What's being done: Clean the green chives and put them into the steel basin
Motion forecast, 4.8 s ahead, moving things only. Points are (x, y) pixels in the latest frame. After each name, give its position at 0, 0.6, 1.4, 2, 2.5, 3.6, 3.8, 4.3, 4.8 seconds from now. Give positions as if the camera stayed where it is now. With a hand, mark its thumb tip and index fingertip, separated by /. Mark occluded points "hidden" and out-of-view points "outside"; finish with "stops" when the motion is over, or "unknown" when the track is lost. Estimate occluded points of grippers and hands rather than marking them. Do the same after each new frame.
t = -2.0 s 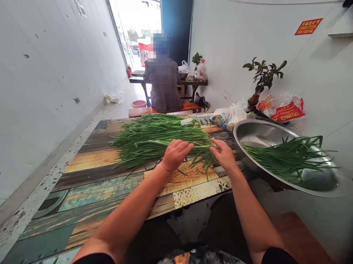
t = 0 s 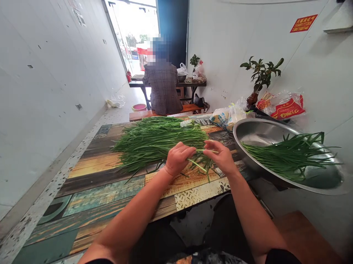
right hand: (204, 150)/(204, 146) (204, 148)/(205, 151) (199, 148)/(197, 153) (204, 147)/(203, 145) (203, 146)/(202, 145) (208, 146)/(206, 146) (207, 145)/(207, 146) (209, 145)/(208, 146) (204, 146)/(204, 145)

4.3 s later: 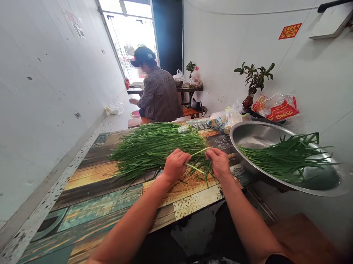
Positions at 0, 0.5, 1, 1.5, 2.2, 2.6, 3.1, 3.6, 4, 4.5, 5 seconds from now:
small bunch of green chives: (167, 157) (168, 157) (168, 157) (167, 158) (149, 150) (144, 156) (164, 160) (166, 163) stops
left hand: (190, 158)/(190, 160) (190, 158)/(189, 161) (191, 159)/(189, 162) (190, 159)/(189, 162) (157, 145)/(154, 140) (155, 146)/(155, 138) (188, 160)/(189, 155) (191, 162)/(191, 162) (188, 161)/(189, 162) (192, 163)/(193, 164) (190, 162)/(191, 162)
right hand: (206, 151)/(205, 151) (201, 152)/(201, 151) (203, 151)/(201, 153) (207, 149)/(205, 151) (210, 152)/(208, 157) (205, 147)/(203, 143) (202, 156)/(201, 159) (204, 159)/(200, 159) (207, 159)/(201, 150) (200, 155)/(193, 156) (203, 153)/(199, 151)

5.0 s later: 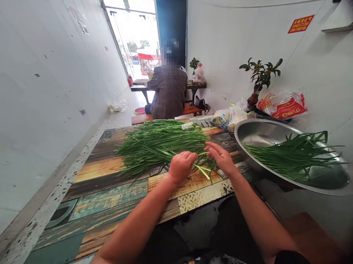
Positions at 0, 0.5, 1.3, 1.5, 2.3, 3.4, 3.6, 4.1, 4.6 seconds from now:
small bunch of green chives: (173, 158) (171, 156) (168, 156) (163, 152) (170, 158) stops
left hand: (194, 158)/(196, 158) (193, 157)/(195, 157) (186, 151)/(189, 148) (175, 146)/(178, 144) (195, 157)/(196, 156) (197, 158)/(198, 158) (195, 158)/(196, 158) (192, 157)/(195, 159) (190, 157)/(193, 158)
right hand: (208, 149)/(203, 148) (209, 150)/(205, 154) (205, 146)/(204, 148) (201, 147)/(200, 147) (203, 150)/(202, 147) (201, 155)/(198, 155) (209, 148)/(207, 151) (207, 160)/(202, 152) (210, 144)/(210, 152)

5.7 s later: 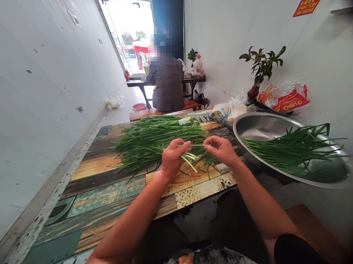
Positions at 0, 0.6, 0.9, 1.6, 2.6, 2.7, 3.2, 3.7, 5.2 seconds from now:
left hand: (188, 149)/(190, 142) (189, 153)/(192, 152) (187, 151)/(190, 150) (179, 145)/(183, 140) (191, 153)/(193, 150) (192, 153)/(193, 151) (186, 151)/(189, 149) (187, 152)/(191, 149) (189, 151)/(190, 150)
right hand: (204, 146)/(204, 146) (203, 147)/(206, 155) (209, 144)/(206, 142) (204, 142)/(203, 143) (201, 146)/(201, 144) (197, 148)/(196, 147) (207, 141)/(205, 143) (195, 150)/(194, 151) (205, 143)/(204, 147)

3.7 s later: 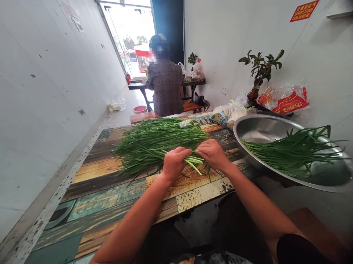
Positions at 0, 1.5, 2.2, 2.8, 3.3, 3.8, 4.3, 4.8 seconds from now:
left hand: (188, 154)/(192, 152) (189, 154)/(191, 153) (190, 156)/(191, 157) (180, 148)/(181, 147) (182, 150)/(184, 143) (191, 154)/(192, 149) (193, 155)/(193, 151) (187, 152)/(189, 152)
right hand: (196, 152)/(194, 154) (206, 145)/(205, 150) (202, 146)/(200, 149) (208, 142)/(210, 148) (205, 141)/(205, 142) (201, 150)/(199, 151) (203, 151)/(203, 151) (214, 146)/(214, 138)

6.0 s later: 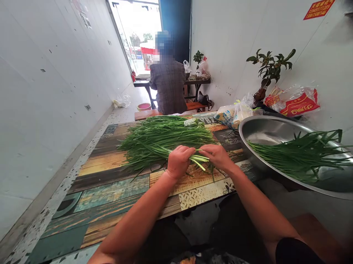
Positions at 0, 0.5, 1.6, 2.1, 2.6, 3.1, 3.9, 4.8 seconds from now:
small bunch of green chives: (170, 153) (170, 154) (172, 153) (166, 150) (168, 150) (168, 151) (164, 147) (170, 152)
left hand: (193, 153)/(195, 152) (193, 152)/(194, 152) (196, 155)/(198, 155) (186, 148)/(191, 145) (189, 151)/(195, 148) (189, 151)/(194, 148) (181, 143)/(183, 139) (190, 153)/(194, 152)
right hand: (199, 151)/(196, 154) (212, 141)/(210, 149) (203, 148)/(211, 155) (210, 143)/(211, 148) (201, 147)/(201, 149) (211, 139)/(212, 146) (205, 143)/(203, 144) (208, 141)/(208, 143)

